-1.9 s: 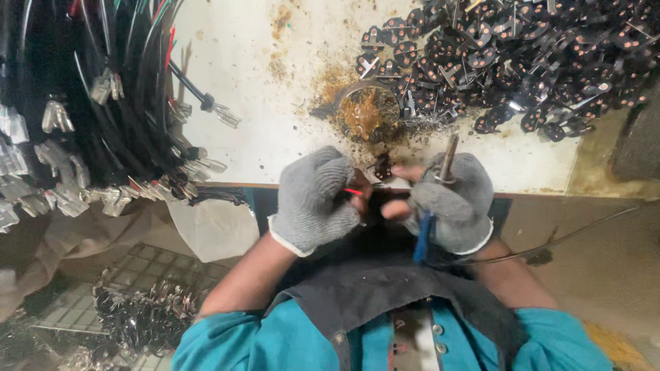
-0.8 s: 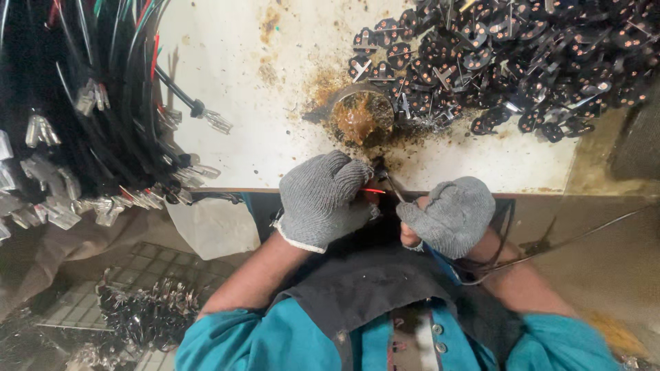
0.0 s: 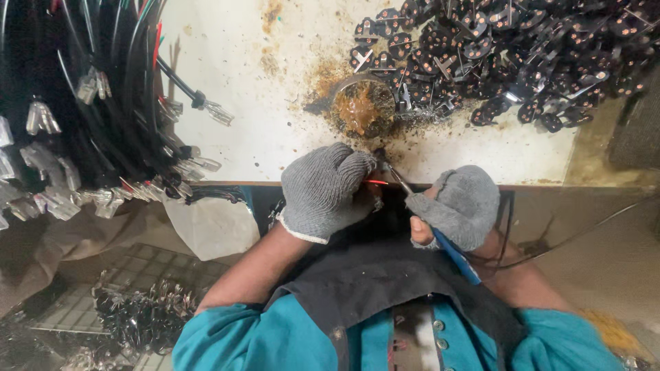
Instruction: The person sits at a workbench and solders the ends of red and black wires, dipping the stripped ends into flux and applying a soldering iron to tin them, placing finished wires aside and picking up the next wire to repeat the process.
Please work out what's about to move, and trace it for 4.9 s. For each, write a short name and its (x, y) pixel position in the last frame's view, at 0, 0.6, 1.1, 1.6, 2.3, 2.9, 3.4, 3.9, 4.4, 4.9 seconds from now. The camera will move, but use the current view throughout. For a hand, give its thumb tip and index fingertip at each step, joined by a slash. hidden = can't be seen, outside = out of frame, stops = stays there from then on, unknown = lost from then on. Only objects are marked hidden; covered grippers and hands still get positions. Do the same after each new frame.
blue-handled soldering iron: (430, 225) (432, 227) (426, 224) (434, 220) (454, 191) (461, 196) (426, 190) (451, 204) stops
black cable with red and green wires: (370, 182) (371, 182) (371, 181) (372, 182) (371, 181) (371, 181) (369, 180) (374, 195) (377, 211) (371, 211)
black contact disc: (379, 156) (379, 156) (379, 156) (379, 156) (379, 156) (379, 156) (378, 160) (386, 173) (384, 184) (357, 166)
left hand: (372, 190)/(370, 169) (373, 191)/(368, 170) (374, 188)/(366, 171) (374, 189)/(366, 173) (375, 187)/(366, 171) (374, 187)/(365, 169) (375, 185)/(369, 163) (369, 206)/(368, 195) (368, 223)/(377, 198) (379, 217)/(367, 211)
right hand: (407, 216)/(403, 203) (405, 215)/(414, 209) (403, 217)/(405, 218) (404, 220)/(417, 211) (405, 180)/(409, 169) (404, 188)/(404, 173) (368, 180)/(375, 177) (392, 196)/(395, 191) (397, 213)/(403, 207) (394, 215)/(401, 208)

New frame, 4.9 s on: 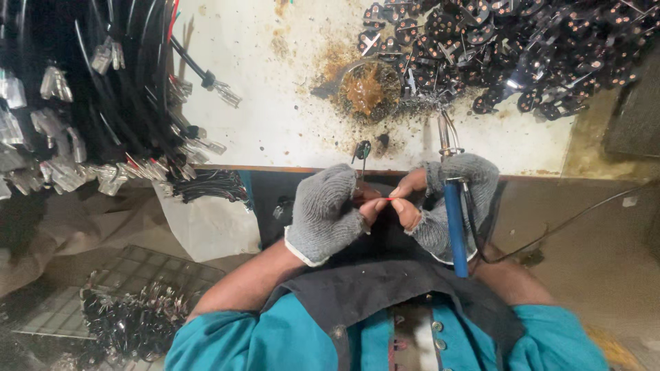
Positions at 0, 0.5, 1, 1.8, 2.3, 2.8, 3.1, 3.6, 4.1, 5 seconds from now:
blue-handled soldering iron: (452, 193) (473, 179) (468, 182) (460, 187) (426, 178) (423, 180) (428, 184) (429, 221) (422, 219) (422, 220)
black cable with red and green wires: (373, 199) (303, 111) (312, 109) (382, 180) (371, 160) stops
black contact disc: (362, 150) (302, 53) (310, 52) (400, 167) (383, 158) stops
left hand: (381, 205)/(369, 199) (327, 111)/(313, 119) (330, 108)/(322, 111) (379, 215)/(372, 203) (365, 172)/(362, 158) (370, 166)/(366, 157) (371, 166)/(369, 159) (370, 170)/(370, 160) (371, 180)/(369, 167) (375, 173)/(370, 164)
right hand: (396, 203)/(403, 197) (417, 159)/(424, 155) (410, 165)/(416, 159) (397, 179)/(409, 164) (390, 170)/(396, 163) (390, 169)/(394, 156) (391, 191)/(399, 160) (408, 208)/(416, 207) (407, 203)/(414, 223) (402, 213)/(416, 232)

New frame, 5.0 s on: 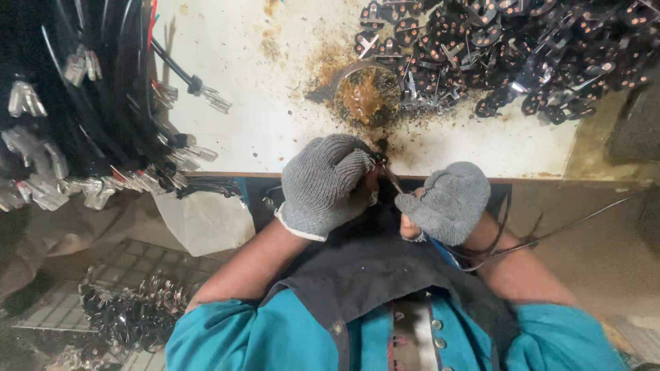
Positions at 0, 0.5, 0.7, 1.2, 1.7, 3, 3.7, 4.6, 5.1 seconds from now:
blue-handled soldering iron: (420, 216) (419, 215) (427, 218) (433, 226) (437, 231) (427, 179) (465, 185) (464, 195) (452, 172)
left hand: (372, 175)/(368, 167) (371, 177)/(367, 166) (369, 178)/(367, 165) (372, 178)/(368, 166) (370, 186)/(370, 164) (367, 192)/(366, 173) (374, 125)/(379, 90) (388, 199)/(389, 163) (361, 211)/(374, 185)
right hand: (399, 209)/(414, 228) (402, 209)/(405, 208) (409, 214)/(406, 207) (411, 217)/(403, 206) (410, 223)/(405, 215) (392, 171)/(385, 159) (415, 180)/(412, 171) (415, 170)/(421, 169) (393, 185)/(412, 177)

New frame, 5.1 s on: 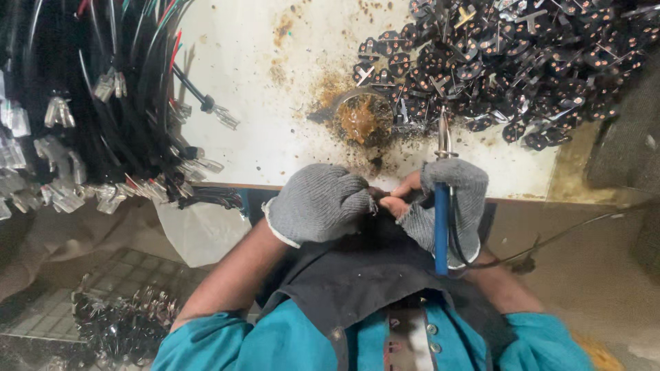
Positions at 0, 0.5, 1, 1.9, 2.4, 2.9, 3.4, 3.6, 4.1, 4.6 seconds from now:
blue-handled soldering iron: (442, 192) (420, 177) (460, 200) (428, 182) (430, 186) (463, 207) (450, 215) (458, 208) (449, 200) (446, 215)
black cable with red and green wires: hidden hidden hidden (164, 93) (173, 246) (381, 213) (366, 212) (369, 214) (365, 201) (356, 221)
left hand: (356, 227)/(369, 202) (343, 218)/(343, 213) (345, 218)/(353, 206) (188, 99)/(163, 90) (158, 192)/(151, 184) (364, 230)/(367, 209) (370, 219)/(368, 209) (368, 221)/(369, 212) (374, 208)/(368, 203) (363, 205)/(349, 205)
right hand: (387, 202)/(405, 195) (390, 173)/(385, 157) (407, 187)/(415, 170) (388, 175)/(402, 173) (380, 181)/(399, 164) (400, 207)/(401, 199) (393, 212)/(388, 203) (393, 211)/(400, 203) (388, 206)/(395, 199) (393, 199)/(399, 196)

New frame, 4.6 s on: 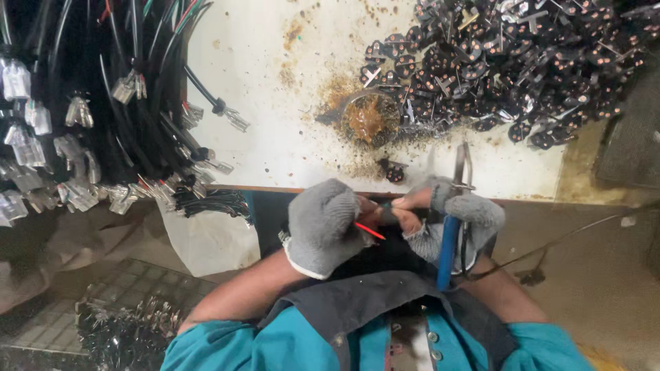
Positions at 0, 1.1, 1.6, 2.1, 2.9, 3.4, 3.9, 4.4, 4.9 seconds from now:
blue-handled soldering iron: (453, 216) (428, 195) (442, 224) (432, 243) (424, 243) stops
black cable with red and green wires: (363, 224) (327, 195) (377, 197) (380, 199) stops
left hand: (370, 207)/(356, 206) (347, 176)/(338, 181) (370, 194)/(370, 184) (371, 207)/(371, 183) (373, 212)/(372, 186) (375, 205)/(373, 184) (374, 199)/(372, 182) (374, 209)/(373, 184) (376, 204)/(373, 185)
right hand: (399, 201)/(406, 199) (384, 188)/(402, 179) (412, 232)/(423, 206) (407, 234)/(412, 219) (410, 245)/(413, 235) (413, 237)/(413, 228) (413, 238)/(408, 223) (404, 223)/(410, 242) (410, 234)/(419, 234)

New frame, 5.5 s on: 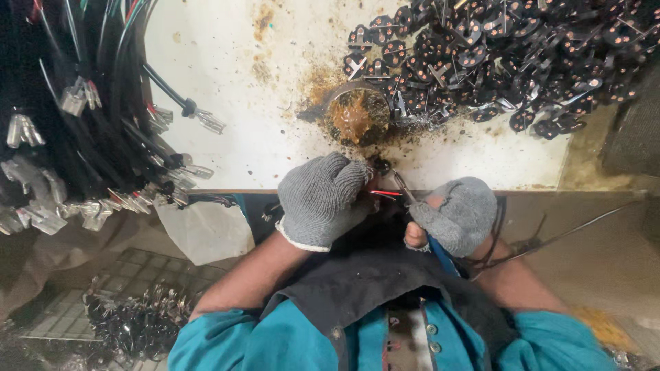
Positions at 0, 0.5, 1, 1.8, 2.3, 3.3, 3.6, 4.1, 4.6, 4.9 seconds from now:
blue-handled soldering iron: (427, 227) (432, 222) (459, 196) (428, 194) (455, 194) (453, 220) (453, 211) (452, 206) (447, 210) (476, 184)
black cable with red and green wires: (376, 192) (376, 190) (373, 183) (377, 185) (378, 185) (374, 223) (367, 196) (377, 205) (365, 210) (289, 121)
black contact disc: (381, 166) (381, 166) (381, 166) (380, 163) (382, 163) (377, 176) (376, 181) (381, 183) (357, 179) (284, 75)
left hand: (367, 196)/(364, 178) (368, 194)/(366, 176) (370, 180)/(361, 175) (374, 188)/(364, 173) (374, 191)/(366, 172) (375, 226)/(375, 227) (361, 200)/(356, 200) (372, 214)/(365, 207) (364, 230)/(362, 215) (312, 125)/(292, 130)
right hand: (404, 226)/(414, 222) (414, 217)/(431, 221) (438, 204)/(431, 187) (396, 175)/(391, 161) (408, 186)/(409, 175) (395, 215)/(395, 212) (395, 219)/(403, 199) (392, 205)/(395, 199) (393, 211)/(393, 203) (416, 162)/(436, 157)

